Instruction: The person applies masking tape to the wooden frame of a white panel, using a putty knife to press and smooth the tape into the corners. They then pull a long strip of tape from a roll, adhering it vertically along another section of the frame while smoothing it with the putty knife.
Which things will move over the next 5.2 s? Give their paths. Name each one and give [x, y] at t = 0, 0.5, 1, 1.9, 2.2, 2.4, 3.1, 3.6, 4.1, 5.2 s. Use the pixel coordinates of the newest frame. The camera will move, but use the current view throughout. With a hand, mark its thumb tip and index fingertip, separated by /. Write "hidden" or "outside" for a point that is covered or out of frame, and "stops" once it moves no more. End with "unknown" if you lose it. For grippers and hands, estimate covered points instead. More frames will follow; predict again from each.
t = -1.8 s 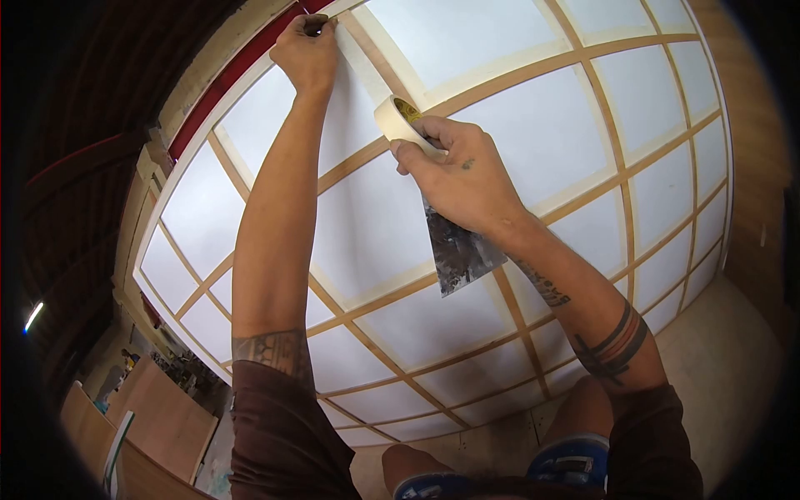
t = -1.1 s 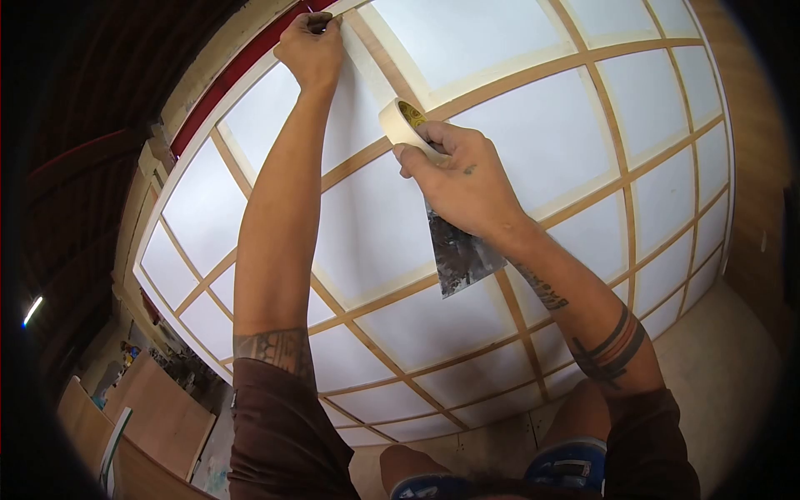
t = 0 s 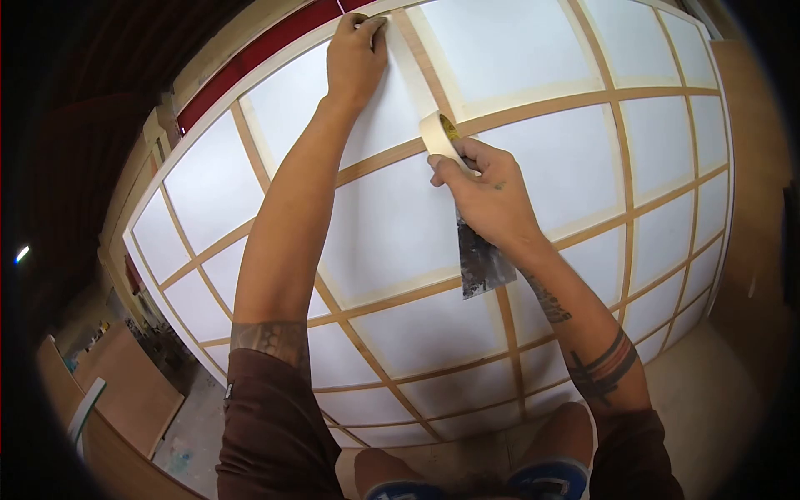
roll of cream masking tape: [442, 140] [421, 144] [409, 137] [386, 121] [396, 140] [406, 146] [400, 121] [410, 134] [422, 142] [428, 141]
paint-stained metal putty knife: [482, 256] [466, 254] [457, 240] [467, 238] [470, 242] [463, 243] [492, 237] [487, 243] [480, 243] [463, 240]
left hand: [384, 24]/[383, 15] [391, 36]/[380, 20] [390, 44]/[376, 17] [373, 24]/[377, 17] [382, 27]/[380, 19] [387, 38]/[379, 18] [389, 28]/[379, 16] [394, 39]/[379, 16] [396, 46]/[378, 19] [390, 44]/[378, 18]
right hand: [438, 159]/[439, 157] [416, 162]/[424, 178] [409, 150]/[405, 161] [402, 98]/[387, 119] [400, 124]/[391, 142] [407, 136]/[399, 149] [425, 95]/[396, 118] [436, 112]/[406, 126] [438, 133]/[416, 145] [427, 155]/[421, 168]

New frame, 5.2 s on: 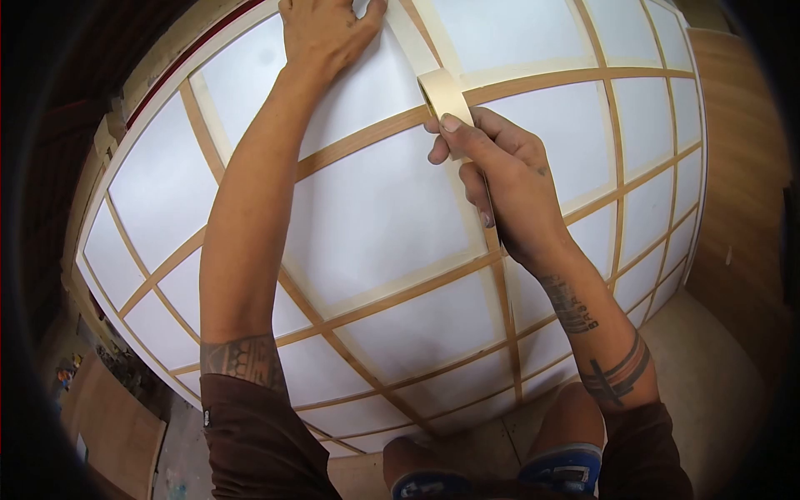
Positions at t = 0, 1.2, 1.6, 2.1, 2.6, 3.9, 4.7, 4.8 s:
roll of cream masking tape: [446, 106] [445, 112] [444, 114] [447, 115] [447, 120] stops
paint-stained metal putty knife: [495, 227] [499, 230] [496, 230] [498, 231] [493, 224] [494, 243] [493, 248] [496, 250]
left hand: [381, 2]/outside [388, 3]/outside [388, 4]/outside [389, 3]/outside [391, 7]/outside [396, 36]/outside [401, 46]/outside unknown
right hand: [450, 122]/[433, 141] [451, 116]/[427, 131] [449, 119]/[426, 134] [453, 124]/[432, 136] [450, 131]/[432, 146] [460, 127]/[441, 149] [457, 132]/[439, 161] [461, 127]/[441, 154]

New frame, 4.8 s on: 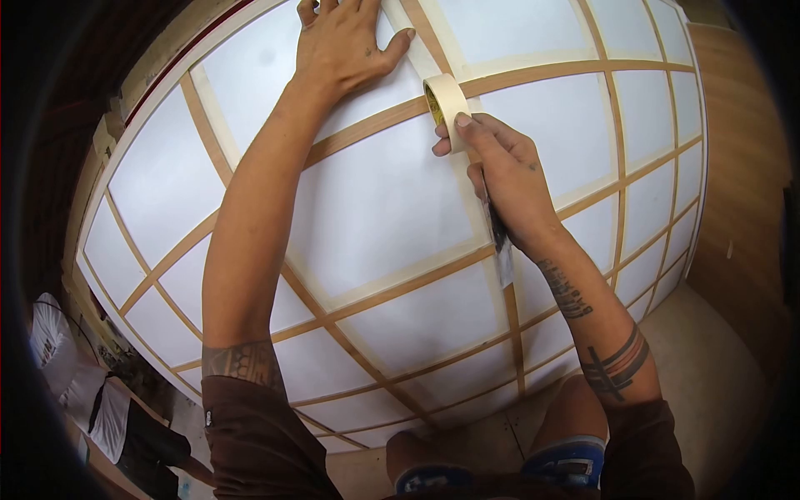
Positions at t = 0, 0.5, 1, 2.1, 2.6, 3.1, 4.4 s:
roll of cream masking tape: [448, 110] [448, 112] [451, 116] [456, 135] [473, 181] [475, 183] [478, 190]
paint-stained metal putty knife: [500, 237] [503, 237] [505, 237] [501, 260] [515, 262] [515, 267] [519, 273]
right hand: [464, 115]/[444, 142] [463, 113]/[445, 145] [467, 111]/[448, 149] [466, 137]/[471, 160] [476, 159]/[490, 201] [477, 158]/[492, 202] [487, 154]/[493, 198]

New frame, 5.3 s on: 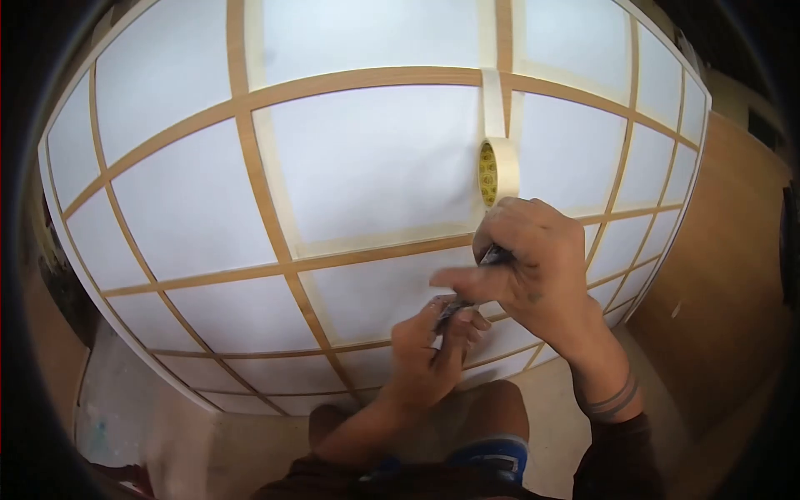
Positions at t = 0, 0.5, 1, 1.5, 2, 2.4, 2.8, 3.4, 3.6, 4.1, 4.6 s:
roll of cream masking tape: [498, 172] [498, 172] [489, 172] [500, 168] [491, 149] [491, 150] [515, 138] [388, 278] [422, 356] [409, 439] [408, 454]
paint-stained metal putty knife: [469, 290] [528, 17] [462, 12] [458, 24] [453, 37] [454, 43] [453, 45] [453, 34] [456, 22] [521, 56] [468, 396]
left hand: [469, 312]/[473, 300] [514, 213]/[485, 189] [515, 205]/[493, 185] [529, 195]/[509, 189] [529, 171]/[511, 163] [525, 156]/[511, 155] [548, 132]/[537, 141] [413, 318]/[402, 299] [430, 377]/[422, 368] [413, 437]/[406, 428] [419, 448]/[408, 441]
right hand: [465, 246]/[498, 247] [561, 5]/outside outside [477, 7]/outside [482, 35]/[485, 15] [486, 44]/[493, 29] [485, 45]/[497, 31] [484, 25]/[482, 15] [479, 10]/outside [546, 52]/[537, 34] [477, 386]/[476, 387]

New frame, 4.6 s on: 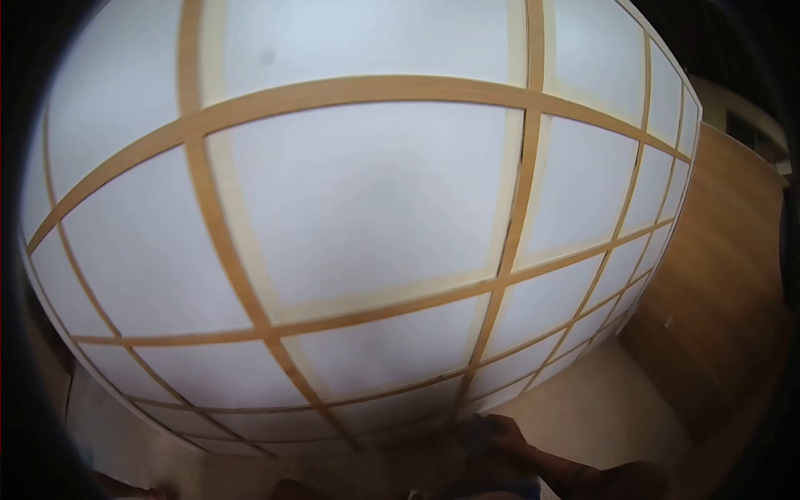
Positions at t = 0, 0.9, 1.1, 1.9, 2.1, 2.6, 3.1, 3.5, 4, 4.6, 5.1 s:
roll of cream masking tape: [414, 495] hidden hidden [276, 389] [178, 35] hidden hidden hidden [176, 216] [198, 192] [186, 187]
paint-stained metal putty knife: [472, 435] [479, 470] [490, 486] [545, 425] [640, 248] hidden [671, 234] outside outside [222, 29] [224, 36]
left hand: [424, 488]/[411, 481] outside outside [330, 398]/[321, 395] outside unknown
right hand: [482, 424]/[479, 424] [492, 462]/[496, 453] [501, 475]/[507, 467] [545, 384]/[529, 382] [572, 213]/[605, 283] unknown

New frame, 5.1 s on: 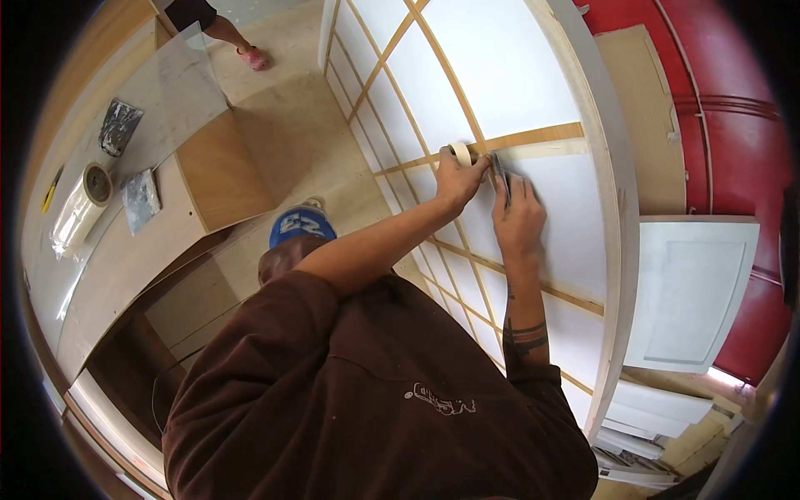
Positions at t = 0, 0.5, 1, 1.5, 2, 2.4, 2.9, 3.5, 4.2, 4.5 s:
roll of cream masking tape: [459, 155] [460, 152] [461, 153] [462, 153] [460, 151] [462, 149] [462, 153] [458, 145] [437, 144] [436, 145]
paint-stained metal putty knife: [500, 176] [500, 172] [505, 180] [506, 175] [501, 176] [505, 175] [539, 200] [494, 216] [490, 200] [490, 198]
left hand: [488, 154]/[468, 151] [488, 154]/[462, 147] [487, 155]/[463, 149] [486, 154]/[463, 149] [485, 153]/[461, 148] [485, 151]/[458, 146] [489, 159]/[465, 148] [481, 153]/[463, 137] [461, 149]/[442, 136] [459, 151]/[440, 139]
right hand: [501, 178]/[507, 175] [504, 177]/[508, 178] [509, 188]/[514, 185] [506, 177]/[511, 174] [503, 178]/[508, 175] [507, 179]/[513, 180] [536, 204]/[539, 205] [494, 217]/[493, 212] [491, 201]/[485, 195] [490, 198]/[485, 193]

